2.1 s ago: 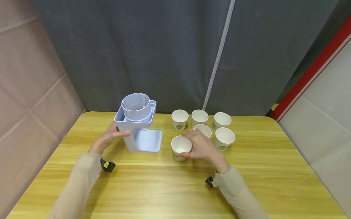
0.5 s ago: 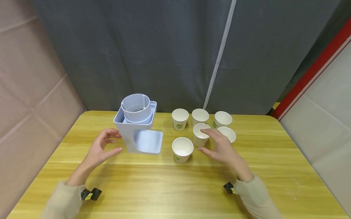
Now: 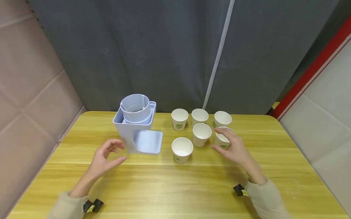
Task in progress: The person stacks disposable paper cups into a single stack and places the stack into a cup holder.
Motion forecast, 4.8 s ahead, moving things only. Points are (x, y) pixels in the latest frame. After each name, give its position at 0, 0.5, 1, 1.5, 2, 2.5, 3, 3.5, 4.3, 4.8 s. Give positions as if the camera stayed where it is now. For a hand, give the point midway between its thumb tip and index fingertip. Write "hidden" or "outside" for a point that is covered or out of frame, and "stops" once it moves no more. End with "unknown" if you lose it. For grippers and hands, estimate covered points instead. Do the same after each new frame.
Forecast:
white paper cup with green logo: (222, 139) (222, 139) (222, 139) (222, 139) (222, 139) (224, 138) (224, 138) (225, 138) (226, 137) (216, 134)
left hand: (121, 152) (139, 154) (157, 149) (172, 147) (178, 148) (181, 150) stops
right hand: (214, 139) (226, 138) (231, 137) (230, 136) (229, 136) (227, 136) (226, 136) (227, 136) (229, 136) (218, 135)

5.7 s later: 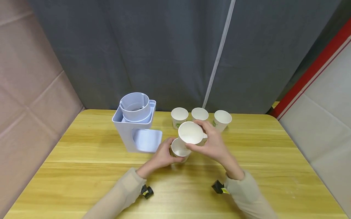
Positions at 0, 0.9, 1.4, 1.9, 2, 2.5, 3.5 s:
white paper cup with green logo: (190, 134) (182, 145) stops
right hand: (189, 135) (181, 146) (181, 148) (186, 141) (189, 139) (200, 132) (205, 131)

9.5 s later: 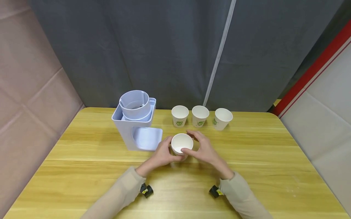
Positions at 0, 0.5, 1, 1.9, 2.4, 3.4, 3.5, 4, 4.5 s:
right hand: (184, 142) (197, 137) (216, 134) (232, 125) (228, 119) (225, 115) (225, 115) (225, 116) (228, 120)

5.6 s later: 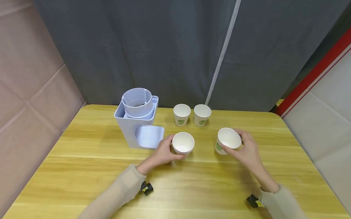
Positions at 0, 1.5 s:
white paper cup with green logo: (228, 141) (197, 129)
right hand: (229, 140) (196, 129)

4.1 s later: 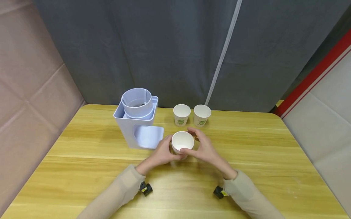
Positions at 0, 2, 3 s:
right hand: (184, 140) (213, 120) (205, 113)

